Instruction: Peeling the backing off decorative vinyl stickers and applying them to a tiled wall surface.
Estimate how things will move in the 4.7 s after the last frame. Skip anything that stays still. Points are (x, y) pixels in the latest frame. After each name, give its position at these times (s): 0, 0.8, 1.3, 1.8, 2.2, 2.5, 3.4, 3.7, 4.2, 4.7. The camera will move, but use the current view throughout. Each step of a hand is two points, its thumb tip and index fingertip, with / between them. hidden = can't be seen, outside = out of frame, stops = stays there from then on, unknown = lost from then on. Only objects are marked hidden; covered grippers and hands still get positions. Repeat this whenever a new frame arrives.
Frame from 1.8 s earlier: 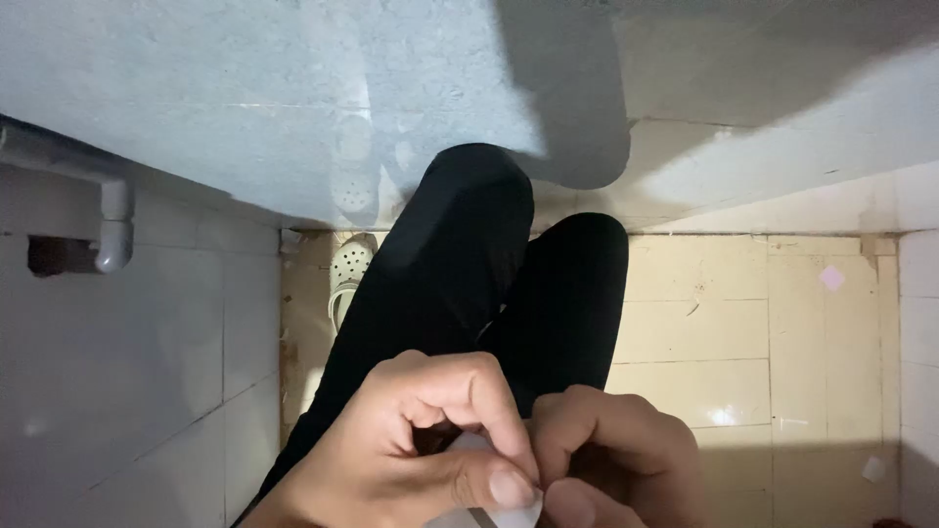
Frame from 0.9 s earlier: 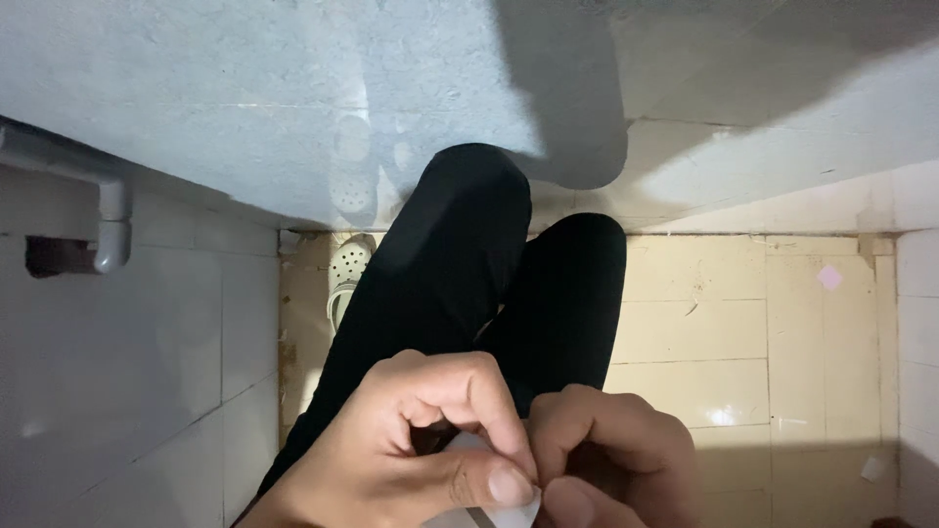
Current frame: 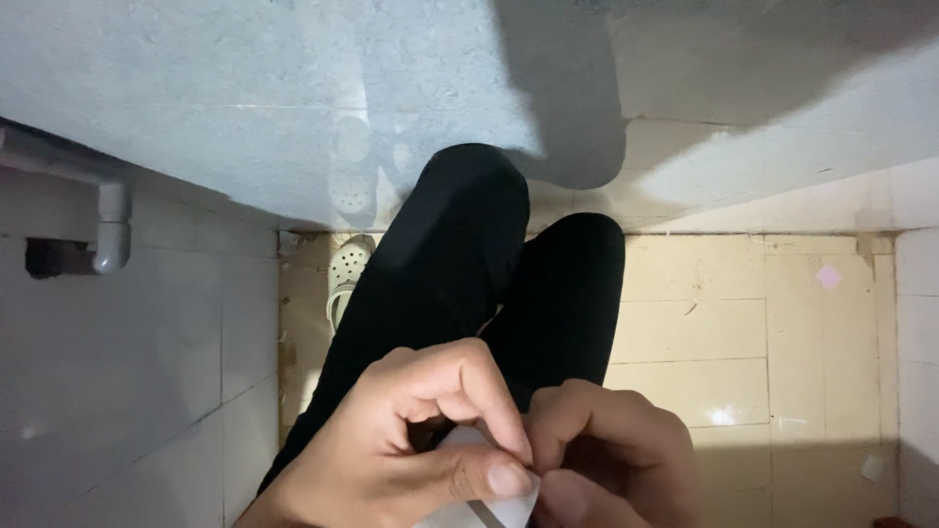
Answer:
white marbled vinyl sticker with a dark stripe: (477, 507) (476, 507) (490, 509) (502, 499) (498, 503) (498, 510) (503, 506) (506, 505) (500, 498) (487, 491)
left hand: (530, 468)/(514, 459) (534, 472)/(511, 463) (552, 467)/(568, 447) (544, 449)/(573, 465) (544, 439)/(574, 432) (563, 443)/(572, 443) (526, 475)/(537, 500) (511, 445)/(512, 471) (516, 422)/(517, 445) (469, 419)/(478, 416)
right hand: (544, 480)/(548, 488) (535, 477)/(536, 492) (558, 473)/(542, 471) (552, 460)/(532, 462) (544, 454)/(539, 473) (546, 468)/(534, 481) (546, 469)/(539, 482) (552, 447)/(537, 451) (528, 433)/(529, 451) (518, 405)/(518, 420)

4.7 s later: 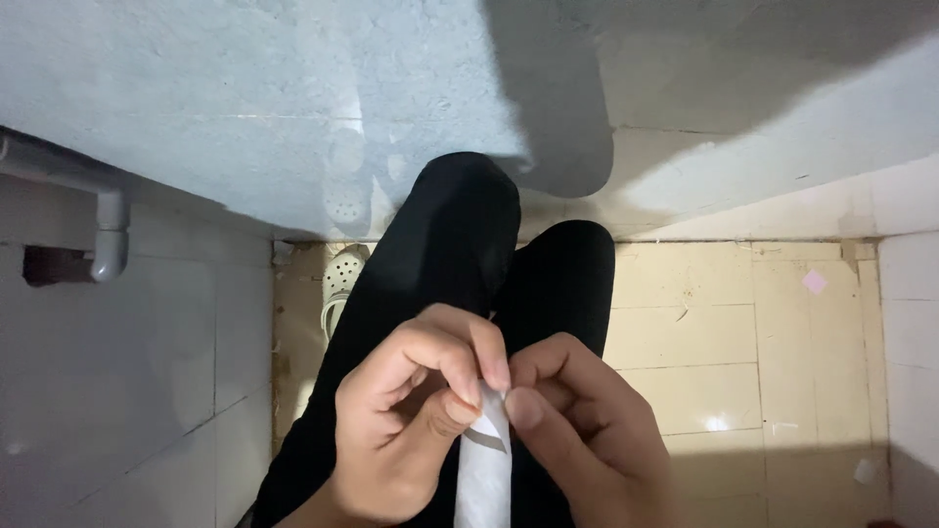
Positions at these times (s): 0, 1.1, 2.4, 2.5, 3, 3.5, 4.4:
white marbled vinyl sticker with a dark stripe: (484, 472) (480, 470) (504, 397) (493, 392) (452, 426) (508, 354) (503, 323)
left hand: (467, 399)/(476, 399) (442, 351)/(449, 355) (430, 344)/(434, 303) (419, 332)/(427, 295) (425, 368)/(420, 267) (504, 378)/(496, 348) (491, 374)/(478, 391)
right hand: (513, 395)/(513, 410) (487, 359)/(486, 385) (567, 326)/(578, 321) (559, 355)/(570, 340) (541, 417)/(555, 386) (509, 372)/(502, 364) (520, 355)/(503, 344)

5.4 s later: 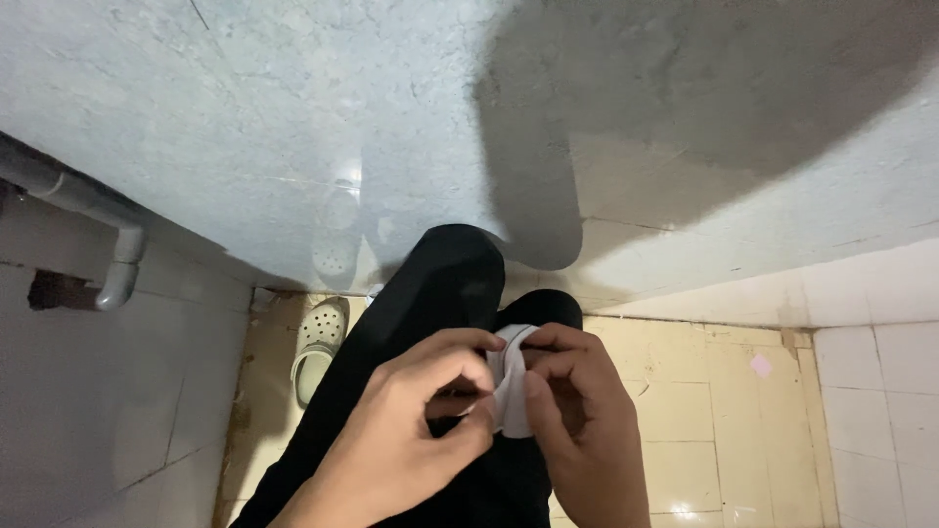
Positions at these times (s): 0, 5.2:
white marbled vinyl sticker with a dark stripe: (512, 381) (470, 328)
left hand: (485, 412)/(485, 413) (459, 297)/(454, 296)

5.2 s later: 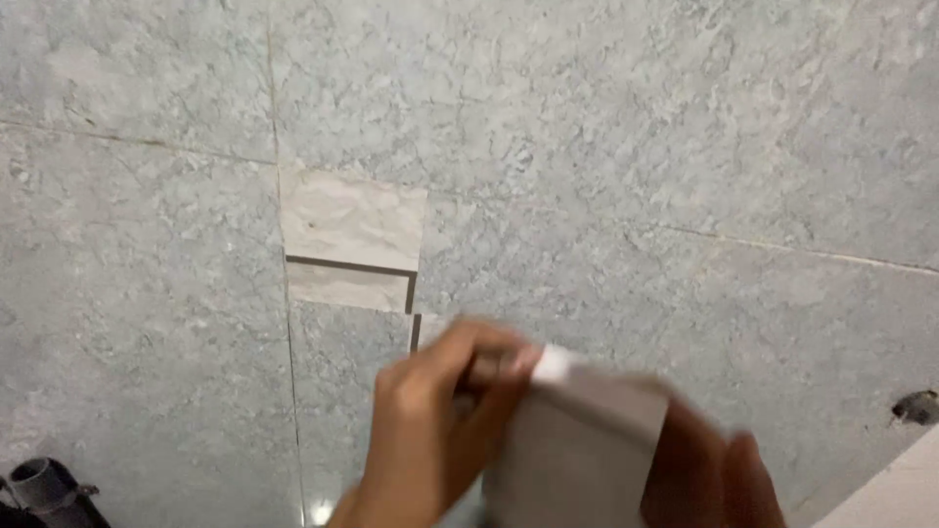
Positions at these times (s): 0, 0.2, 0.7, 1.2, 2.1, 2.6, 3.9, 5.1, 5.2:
white marbled vinyl sticker with a dark stripe: (572, 447) (593, 350) (599, 284) (593, 282) (624, 273) (609, 286) (616, 285) stops
left hand: (532, 370)/(524, 368) (578, 294)/(567, 281) (578, 285)/(582, 231) (566, 277)/(576, 235) (590, 225)/(599, 203) (569, 230)/(568, 235) (565, 225)/(564, 228) (580, 226)/(575, 226) (579, 223)/(575, 226)

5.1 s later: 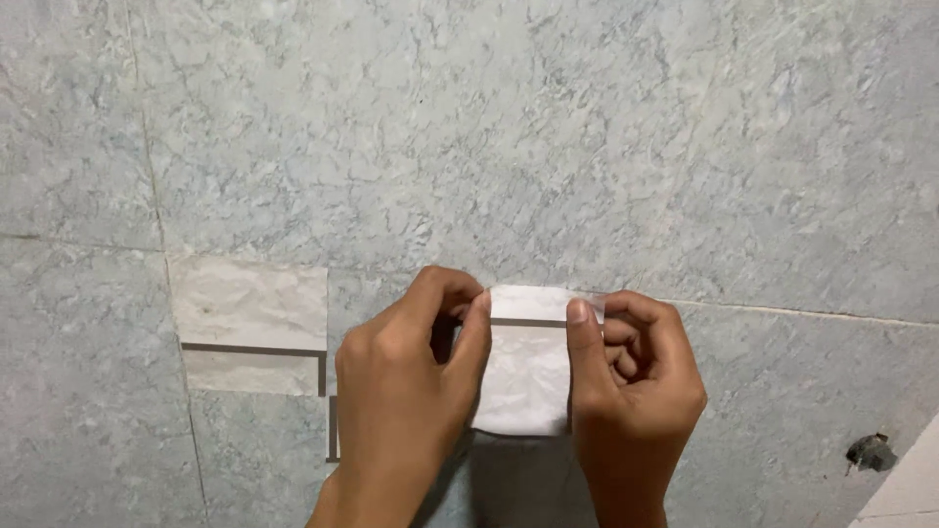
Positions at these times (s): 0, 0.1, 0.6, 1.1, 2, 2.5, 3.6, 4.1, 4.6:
right hand: (581, 306)/(596, 308) (582, 304)/(594, 309) (583, 306)/(597, 308) (585, 315)/(600, 315) (582, 306)/(592, 311) (583, 303)/(592, 309) (583, 303)/(602, 311) (587, 300)/(613, 314) (587, 298)/(623, 320)

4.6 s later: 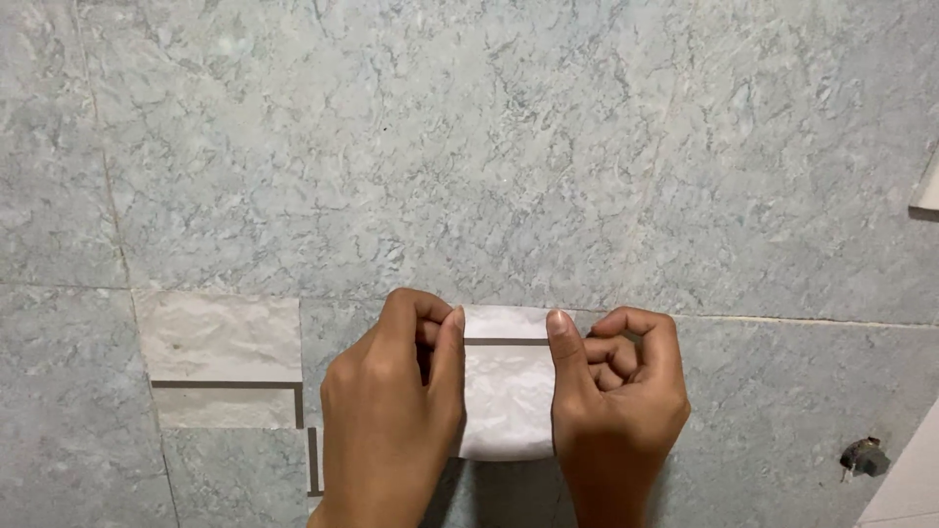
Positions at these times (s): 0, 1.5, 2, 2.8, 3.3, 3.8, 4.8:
white marbled vinyl sticker with a dark stripe: (509, 381) (506, 386) (507, 389) (504, 386) (484, 394) (490, 399) (494, 395)
left hand: (456, 320)/(444, 327) (471, 319)/(431, 322) (507, 309)/(435, 299) (473, 305)/(400, 297) (403, 392)/(416, 386) (441, 383)/(455, 359) (453, 386)/(465, 383)
right hand: (560, 318)/(596, 339) (525, 316)/(590, 338) (522, 314)/(589, 337) (565, 314)/(628, 353) (539, 337)/(545, 324) (482, 317)/(506, 316) (477, 313)/(518, 325)

